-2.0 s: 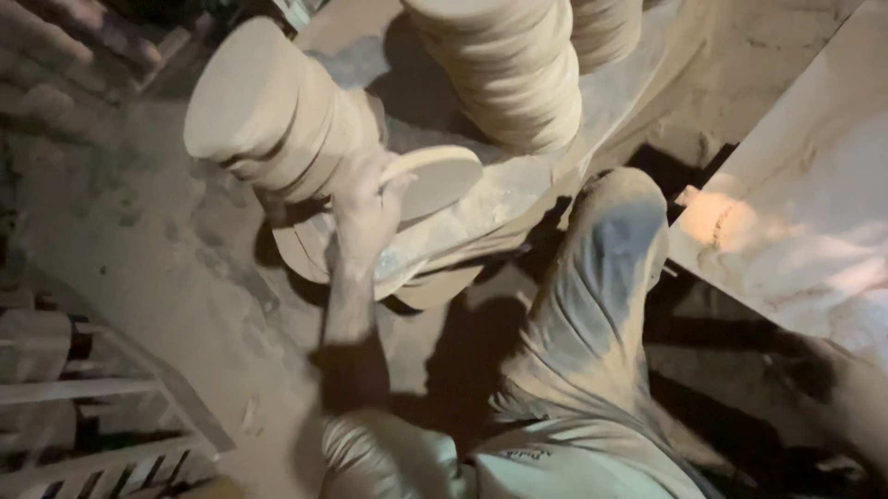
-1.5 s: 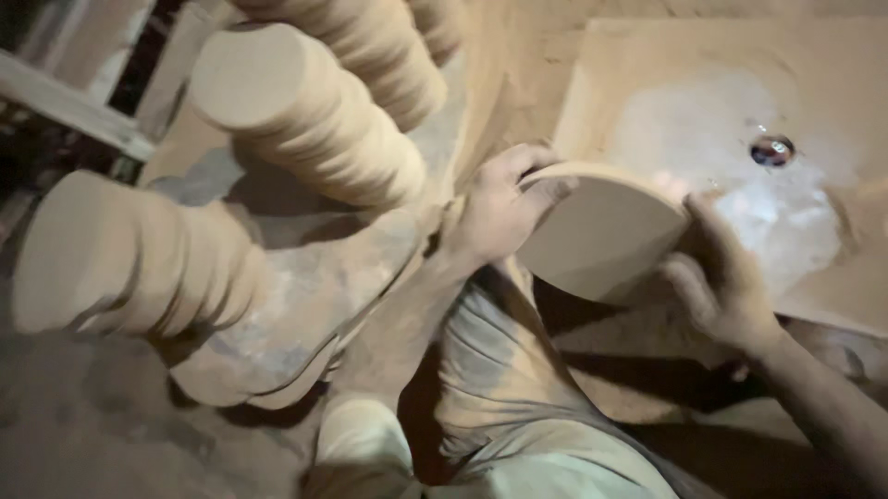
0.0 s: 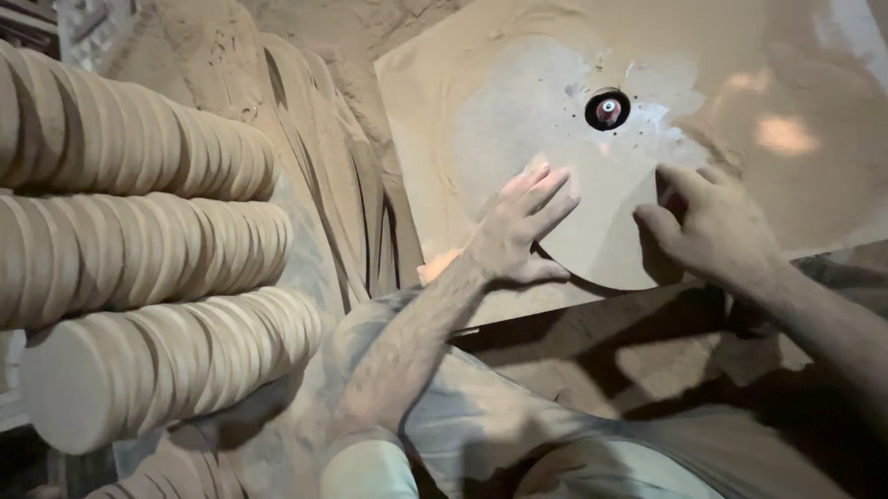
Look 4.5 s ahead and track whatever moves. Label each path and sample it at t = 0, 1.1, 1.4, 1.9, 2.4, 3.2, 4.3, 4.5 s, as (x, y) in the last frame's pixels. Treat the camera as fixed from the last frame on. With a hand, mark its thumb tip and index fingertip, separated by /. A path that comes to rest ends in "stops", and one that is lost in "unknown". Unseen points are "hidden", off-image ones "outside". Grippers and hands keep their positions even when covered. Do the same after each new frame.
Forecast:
oval wooden board: (615, 215) (599, 209) (595, 211) (600, 211) (596, 197) (588, 196) (533, 253) (517, 253)
left hand: (565, 276)/(572, 193) (555, 272)/(578, 180) (548, 275)/(580, 180) (567, 277)/(569, 182) (590, 266)/(551, 182) (602, 261)/(548, 188) (531, 273)/(511, 237) (525, 279)/(492, 232)
right hand: (640, 211)/(658, 170) (612, 303)/(635, 203) (615, 298)/(633, 206) (646, 306)/(623, 211) (662, 258)/(621, 218) (646, 248)/(642, 228) (565, 266)/(584, 263) (540, 282)/(543, 265)

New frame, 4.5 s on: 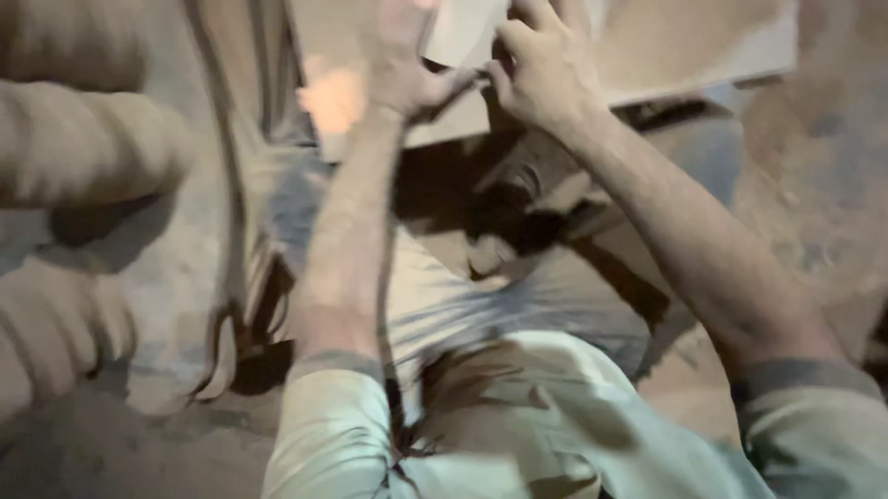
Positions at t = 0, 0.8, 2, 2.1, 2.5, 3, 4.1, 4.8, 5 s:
oval wooden board: (469, 25) outside outside outside outside outside outside outside outside
left hand: (471, 69)/outside (467, 34)/outside (506, 50)/outside (507, 57)/outside (486, 83)/outside (513, 90)/outside (519, 48)/outside (506, 85)/outside (478, 82)/outside
right hand: (494, 59)/(500, 35) outside outside outside outside outside outside outside outside

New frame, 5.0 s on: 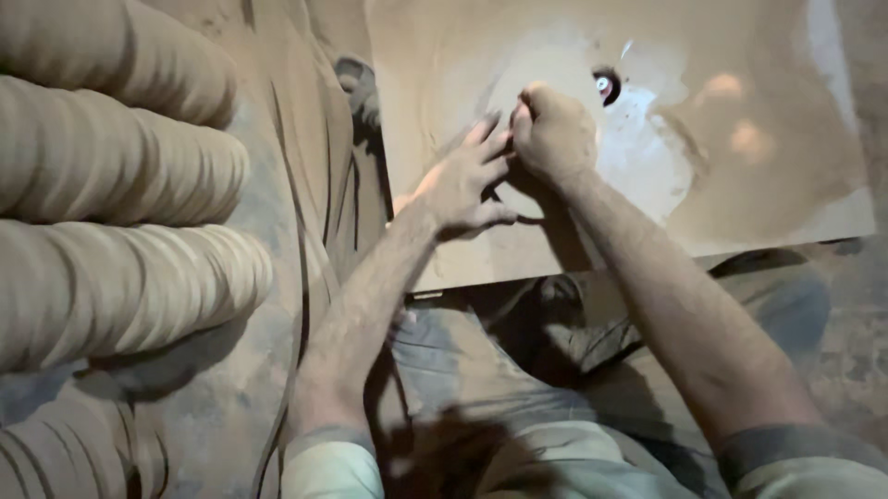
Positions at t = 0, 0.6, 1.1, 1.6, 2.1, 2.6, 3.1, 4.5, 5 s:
oval wooden board: (545, 125) (503, 115) (525, 122) (554, 125) (562, 122) (558, 119) (550, 116) (558, 127) (556, 109)
left hand: (522, 223)/(527, 152) (543, 193)/(523, 147) (548, 214)/(533, 174) (545, 217)/(537, 133) (517, 178)/(536, 88) (543, 196)/(536, 117) (567, 202)/(522, 145) (544, 229)/(553, 153) (592, 195)/(559, 117)

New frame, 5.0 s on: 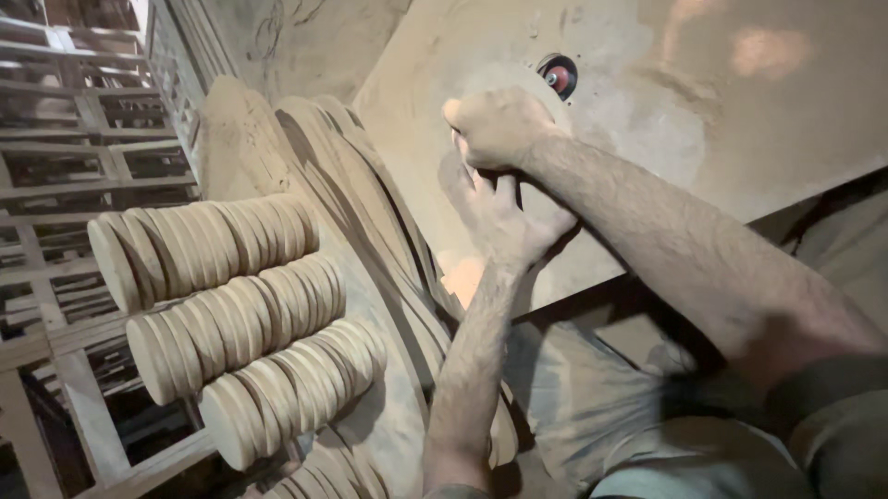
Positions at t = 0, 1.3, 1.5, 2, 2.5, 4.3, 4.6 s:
oval wooden board: (511, 132) (542, 162) (530, 151) (513, 135) (501, 123) (483, 130) (485, 143)
left hand: (581, 199)/(509, 144) (554, 261)/(527, 213) (535, 250)/(514, 208) (525, 212)/(511, 202) (511, 195)/(507, 194) (529, 162)/(460, 151) (581, 201)/(491, 165)
right hand: (464, 135)/(468, 128) (508, 159)/(511, 152) (494, 154)/(496, 149) (452, 129)/(460, 126) (440, 119)/(442, 113) unknown

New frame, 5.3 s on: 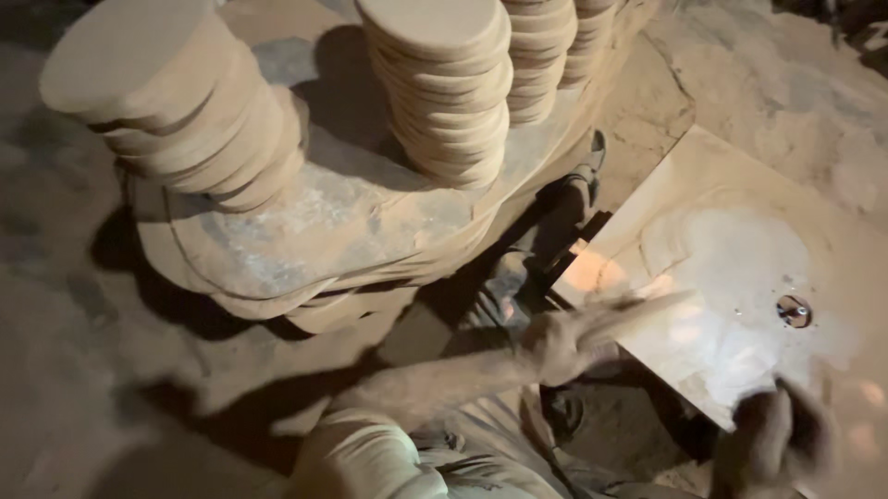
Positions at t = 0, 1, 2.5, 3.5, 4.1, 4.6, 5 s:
oval wooden board: (617, 319) outside outside stops
oval wooden board: (125, 51) (125, 51) (108, 22) hidden (770, 373) (807, 445) (752, 422)
left hand: (604, 347)/(606, 319) (470, 41)/(373, 38) (179, 80)/(85, 54) (564, 308)/(552, 273) (610, 317)/(615, 288) (645, 366)/(655, 329) (628, 372)/(658, 353)
right hand: (760, 384)/(755, 378) (641, 395)/(650, 413) (612, 392)/(621, 416) (563, 405)/(568, 403) (623, 416)/(607, 402) (705, 444)/(721, 420) (691, 428)/(730, 415)

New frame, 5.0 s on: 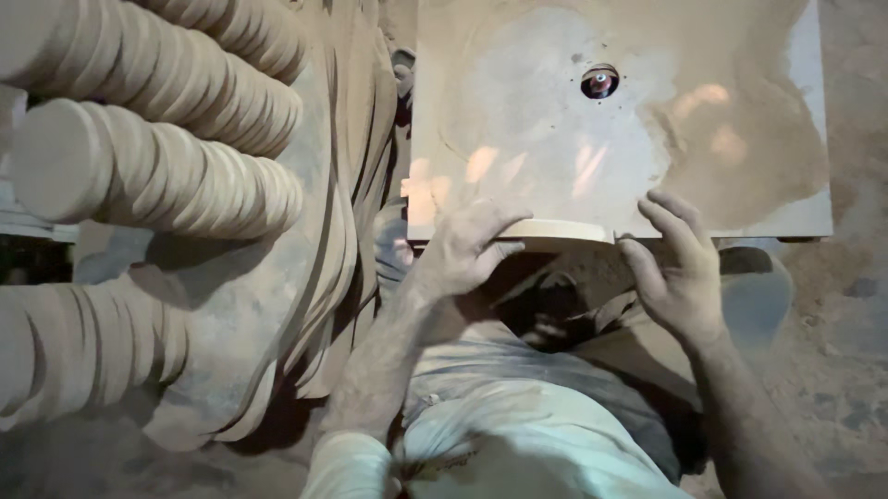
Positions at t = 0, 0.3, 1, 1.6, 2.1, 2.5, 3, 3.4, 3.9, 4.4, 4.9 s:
oval wooden board: (558, 231) (486, 225) (581, 178) (588, 156) (576, 151) (571, 154) (566, 153) (563, 148) (576, 148) (571, 130) (558, 126)
left hand: (521, 249)/(527, 215) (466, 270)/(477, 247) (553, 232)/(571, 170) (570, 220)/(597, 166) (563, 212)/(591, 159) (555, 212)/(581, 152) (568, 215)/(578, 152) (572, 208)/(567, 148) (545, 187)/(565, 137) (531, 174)/(557, 115) (537, 169)/(539, 107)
right hand: (629, 244)/(648, 205) (569, 251)/(586, 201) (589, 230)/(620, 186) (568, 229)/(598, 177) (554, 223)/(586, 169) (553, 220)/(577, 173) (552, 203)/(564, 160) (565, 193)/(567, 149) (559, 146)/(569, 147) (543, 148)/(556, 152) (536, 141)/(553, 149)

